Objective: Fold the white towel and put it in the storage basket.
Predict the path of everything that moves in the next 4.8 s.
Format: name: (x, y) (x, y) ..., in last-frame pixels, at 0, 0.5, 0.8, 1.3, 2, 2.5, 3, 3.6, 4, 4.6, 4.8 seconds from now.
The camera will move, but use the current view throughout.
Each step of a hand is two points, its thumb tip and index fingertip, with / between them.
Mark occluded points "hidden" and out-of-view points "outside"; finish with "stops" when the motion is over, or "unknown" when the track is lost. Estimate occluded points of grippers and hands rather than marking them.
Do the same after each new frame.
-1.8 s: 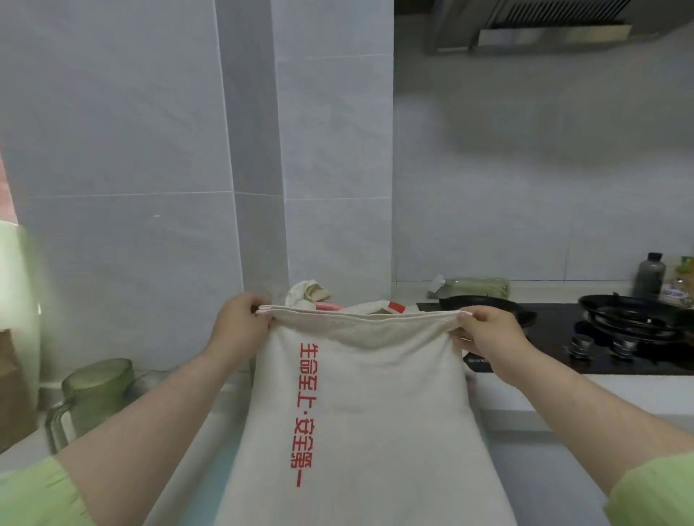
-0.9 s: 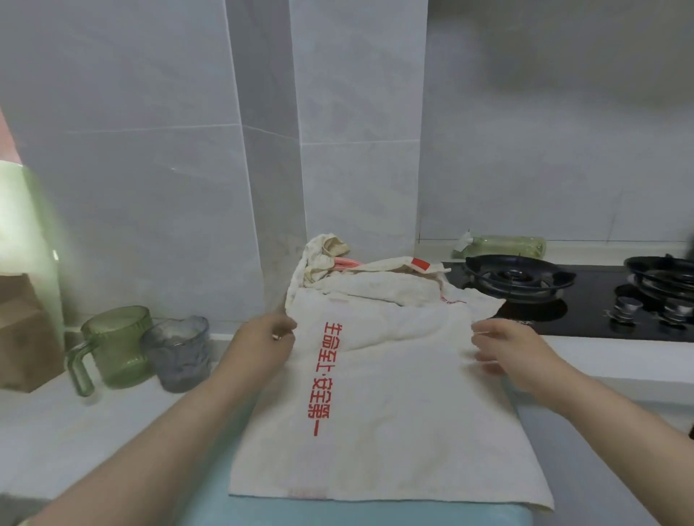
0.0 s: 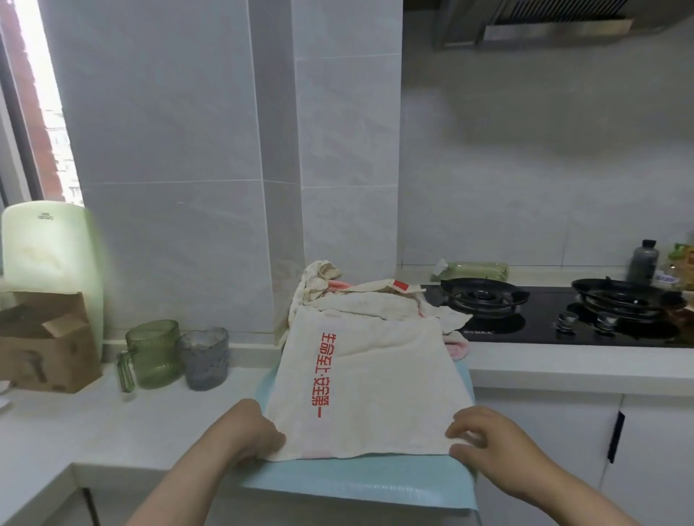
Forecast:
white towel with red lettering: (367, 383) (370, 382) (370, 382) (370, 382) (367, 416) (367, 449) (376, 489) (364, 469) (362, 456) (368, 482) (371, 494)
left hand: (275, 436)/(260, 429) (267, 415)/(268, 417) (271, 426)/(261, 424) (260, 427)/(253, 420) (231, 488)/(244, 474) (223, 494)/(225, 512) (215, 466)/(227, 465) (216, 432)/(230, 439) (216, 426)/(230, 425) (206, 462)/(221, 457) (217, 455)/(222, 470)
right hand: (449, 453)/(447, 444) (464, 419)/(464, 434) (475, 437)/(476, 443) (472, 441)/(472, 437) (500, 486)/(486, 473) (532, 486)/(525, 502) (553, 465)/(556, 507) (518, 420)/(499, 425) (504, 404)/(489, 406) (530, 428)/(509, 413) (542, 438)/(524, 435)

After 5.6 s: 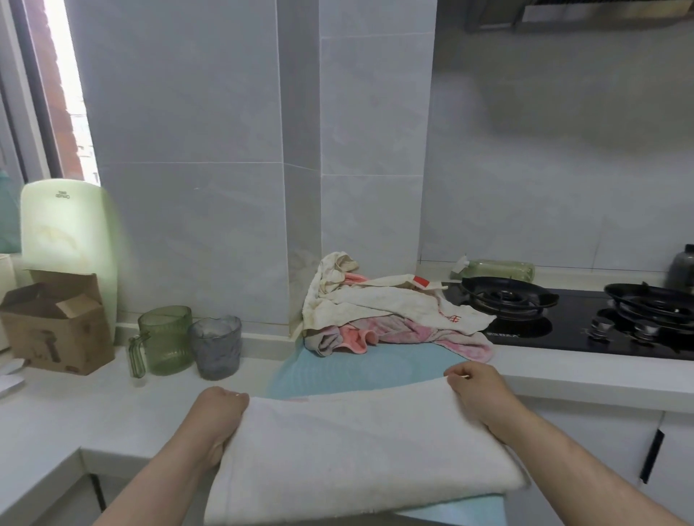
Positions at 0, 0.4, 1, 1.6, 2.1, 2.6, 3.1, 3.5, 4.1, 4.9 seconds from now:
white towel with red lettering: (363, 450) (361, 462) (367, 456) (368, 450) (373, 445) (394, 420) (392, 419) (393, 421) (396, 422) (394, 429)
left hand: (244, 400)/(244, 413) (235, 458)/(238, 458) (256, 403)/(258, 383) (275, 399)/(261, 401) (271, 373)/(271, 377) (307, 364)/(296, 367) (278, 403)/(262, 419) (270, 429)/(265, 427) (300, 391)/(292, 398) (324, 370)/(324, 365)
right hand: (451, 378)/(442, 379) (471, 416)/(481, 426) (465, 416)/(481, 413) (456, 388)/(459, 402) (479, 392)/(465, 378) (497, 405)/(483, 401) (499, 414)/(498, 398) (510, 437)/(509, 426) (508, 434)/(499, 436) (477, 386)/(489, 397)

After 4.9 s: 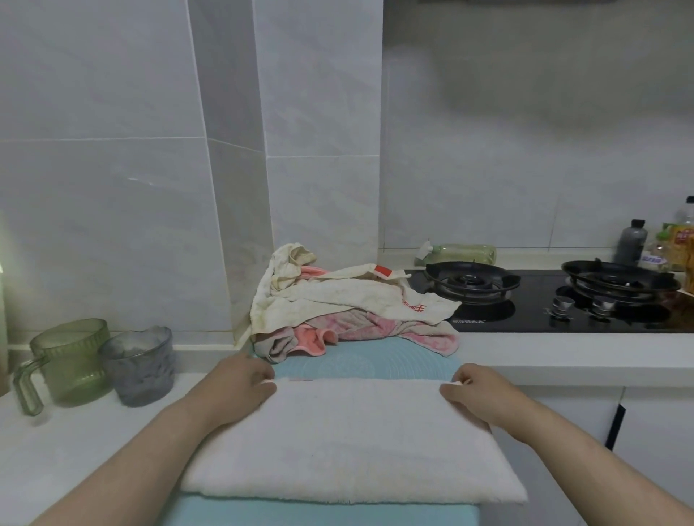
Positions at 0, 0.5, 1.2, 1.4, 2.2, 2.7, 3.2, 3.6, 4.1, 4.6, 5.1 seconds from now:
white towel with red lettering: (356, 441) (353, 443) (351, 442) (349, 435) (352, 427) (353, 438) (364, 464) (383, 449) (350, 462) (342, 466) (307, 449)
left hand: (274, 381)/(275, 374) (268, 387)/(267, 382) (264, 370)/(252, 382) (258, 368)/(249, 379) (261, 361)/(256, 368) (235, 382)/(225, 390) (327, 435)/(326, 388) (375, 438)/(370, 400) (277, 373)/(314, 394) (254, 367)/(327, 392) (280, 420)/(299, 404)
right hand: (444, 383)/(457, 394) (464, 389)/(451, 393) (441, 379)/(449, 393) (438, 373)/(444, 387) (451, 369)/(454, 383) (467, 403)/(459, 414) (486, 438)/(474, 442) (506, 403)/(483, 395) (368, 321)/(384, 288) (323, 322)/(341, 290) (351, 475)/(349, 436)

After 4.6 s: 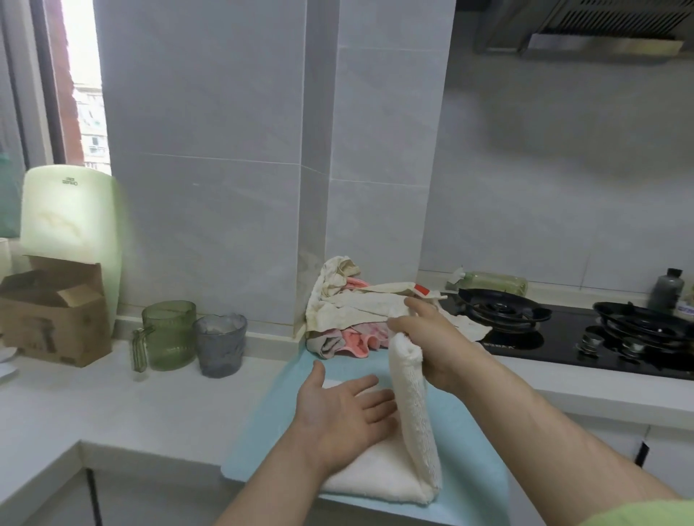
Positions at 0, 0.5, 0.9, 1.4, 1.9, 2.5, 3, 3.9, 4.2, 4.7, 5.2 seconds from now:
white towel with red lettering: (393, 445) (369, 424) (360, 421) (355, 432) (362, 434) (359, 441) (357, 424) (371, 396) (366, 404) (367, 404) (371, 402)
left hand: (323, 354)/(377, 385) (346, 399)/(358, 390) (320, 415)/(339, 393) (314, 427)/(311, 397) (356, 410)/(348, 378) (349, 407)/(331, 375) (327, 390)/(314, 358) (343, 376)/(346, 362) (341, 399)/(341, 381) (334, 404)/(341, 383) (329, 411)/(342, 379)
right hand: (388, 323)/(399, 300) (409, 446)/(408, 415) (411, 469)/(389, 433) (415, 485)/(374, 436) (387, 410)/(385, 378) (382, 425)/(383, 388) (390, 404)/(387, 374) (409, 407)/(401, 389) (402, 406)/(397, 381) (406, 413)/(401, 378) (411, 417)/(399, 382)

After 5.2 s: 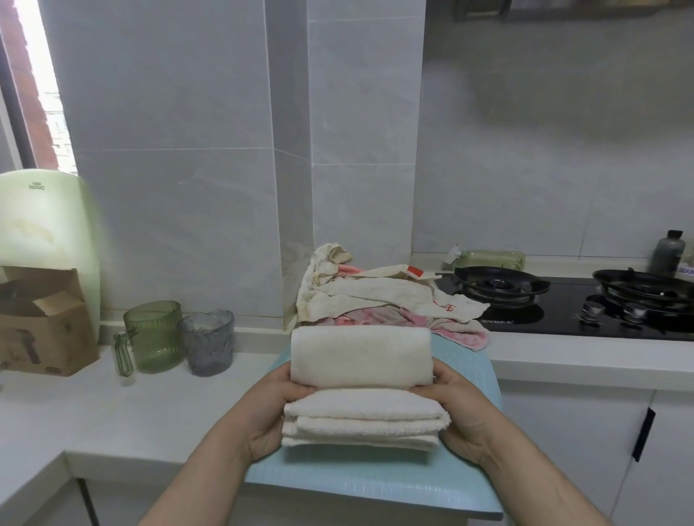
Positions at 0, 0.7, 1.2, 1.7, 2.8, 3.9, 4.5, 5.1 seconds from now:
white towel with red lettering: (363, 388) (366, 401) (366, 398) (367, 390) (372, 383) (374, 383) (368, 329) (605, 198)
left hand: (320, 402)/(332, 367) (313, 358)/(318, 376) (334, 417)/(324, 349) (329, 410)/(324, 367) (316, 348)/(320, 367) (313, 354)/(316, 379) (307, 309)/(314, 331) (519, 194)/(538, 180)
right hand: (405, 401)/(392, 366) (411, 366)/(418, 381) (406, 406)/(407, 352) (409, 411)/(409, 368) (423, 348)/(419, 372) (427, 353)/(418, 370) (421, 300)/(420, 330) (687, 188)/(659, 200)

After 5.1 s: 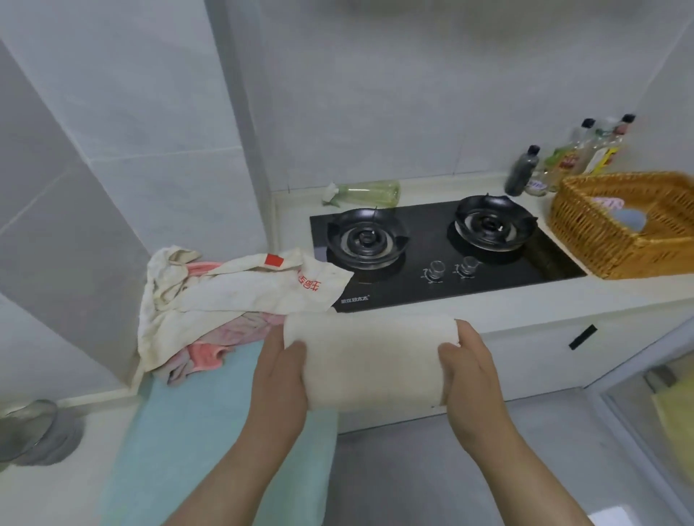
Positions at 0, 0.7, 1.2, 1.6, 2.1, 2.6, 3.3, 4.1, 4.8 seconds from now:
white towel with red lettering: (372, 361) (646, 298) (661, 229) (678, 201) outside (693, 200) (658, 222) (640, 233) (634, 232)
left hand: (298, 347)/(317, 329) (583, 271)/(593, 264) (610, 207)/(619, 208) (617, 191)/(636, 184) (654, 176)/(667, 171) (669, 193)/(661, 194) (632, 213)/(612, 221) (625, 215)/(614, 241) (615, 211)/(607, 230)
right hand: (440, 351)/(423, 347) outside/(692, 280) outside outside outside outside (679, 228)/(669, 215) (657, 238)/(640, 230) (649, 227)/(636, 225)

